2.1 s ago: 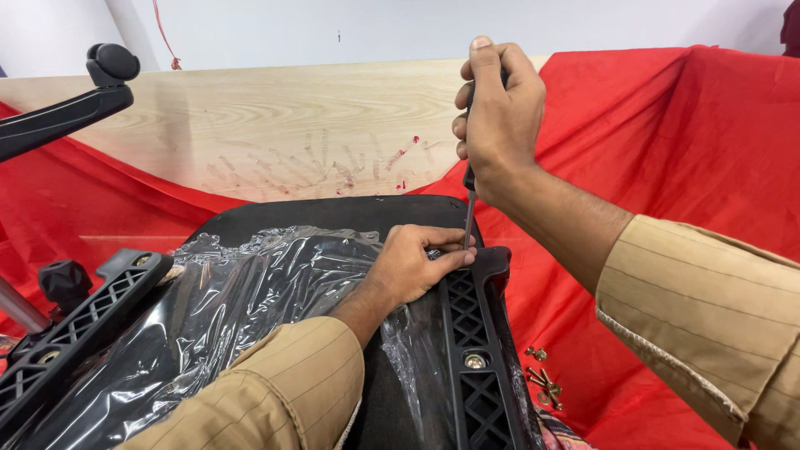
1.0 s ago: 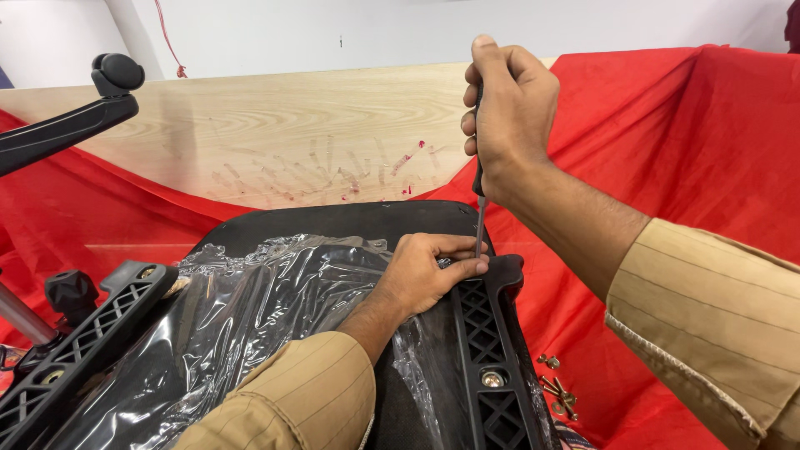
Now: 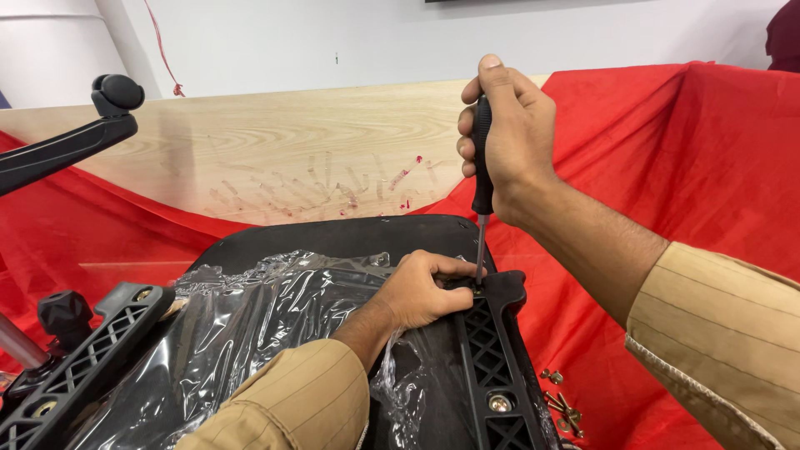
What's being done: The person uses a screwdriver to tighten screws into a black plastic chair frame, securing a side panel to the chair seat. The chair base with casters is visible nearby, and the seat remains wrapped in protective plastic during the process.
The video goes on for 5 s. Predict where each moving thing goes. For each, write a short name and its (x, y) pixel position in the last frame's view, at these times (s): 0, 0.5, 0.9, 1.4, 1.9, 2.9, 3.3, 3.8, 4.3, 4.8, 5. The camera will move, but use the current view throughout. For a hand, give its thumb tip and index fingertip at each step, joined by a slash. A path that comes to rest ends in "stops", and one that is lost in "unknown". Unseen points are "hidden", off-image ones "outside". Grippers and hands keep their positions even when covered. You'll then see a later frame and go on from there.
black-handled screwdriver: (482, 188) (478, 191) (477, 193) (466, 187) (473, 186) (471, 187) (463, 188) (469, 189) (456, 188) (456, 190) (464, 189)
left hand: (469, 295)/(482, 274) (479, 298)/(479, 276) (475, 295)/(476, 275) (474, 291)/(479, 276) (476, 289)/(478, 272) (480, 285)/(478, 277) (485, 284)/(475, 276) (478, 284)/(474, 274) (477, 277)/(478, 271) (477, 285)/(476, 277) (476, 291)/(479, 273)
right hand: (489, 57)/(470, 101) (473, 67)/(461, 106) (467, 75)/(463, 108) (450, 76)/(451, 107) (459, 84)/(462, 104) (467, 76)/(460, 104) (458, 79)/(447, 102) (470, 71)/(458, 103) (439, 73)/(432, 106) (438, 74)/(440, 115) (453, 58)/(444, 105)

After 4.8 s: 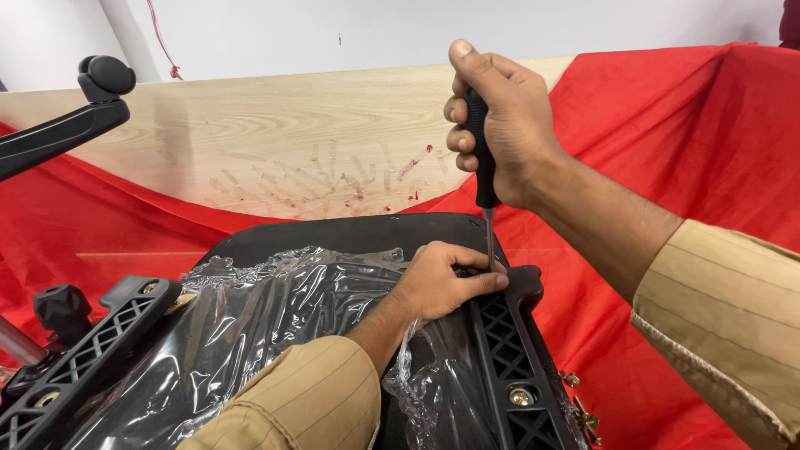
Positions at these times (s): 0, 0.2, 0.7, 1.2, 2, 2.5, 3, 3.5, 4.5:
left hand: (502, 284)/(499, 274) (501, 290)/(503, 270) (502, 290)/(500, 274) (499, 284)/(502, 273) (491, 274)/(504, 269) (491, 272)/(506, 262) (491, 262)/(505, 261) (491, 266)/(508, 256) (496, 263)/(509, 256)
right hand: (469, 48)/(469, 96) (489, 29)/(475, 84) (471, 50)/(467, 93) (480, 45)/(467, 89) (498, 34)/(481, 87) (474, 38)/(477, 92) (487, 32)/(462, 82) (487, 30)/(482, 86) (496, 50)/(474, 87)

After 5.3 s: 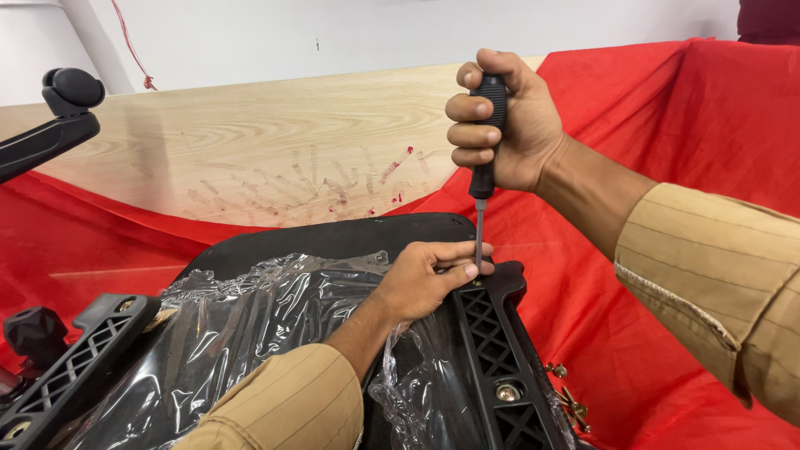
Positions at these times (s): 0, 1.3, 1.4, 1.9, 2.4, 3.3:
black-handled screwdriver: (482, 176) (469, 177) (468, 180) (478, 177) (470, 176) (464, 178)
right hand: (477, 48)/(472, 82) (472, 43)/(451, 87) (463, 47)/(453, 91) (468, 56)/(456, 89) (461, 58)/(456, 80) (448, 53)/(446, 90)

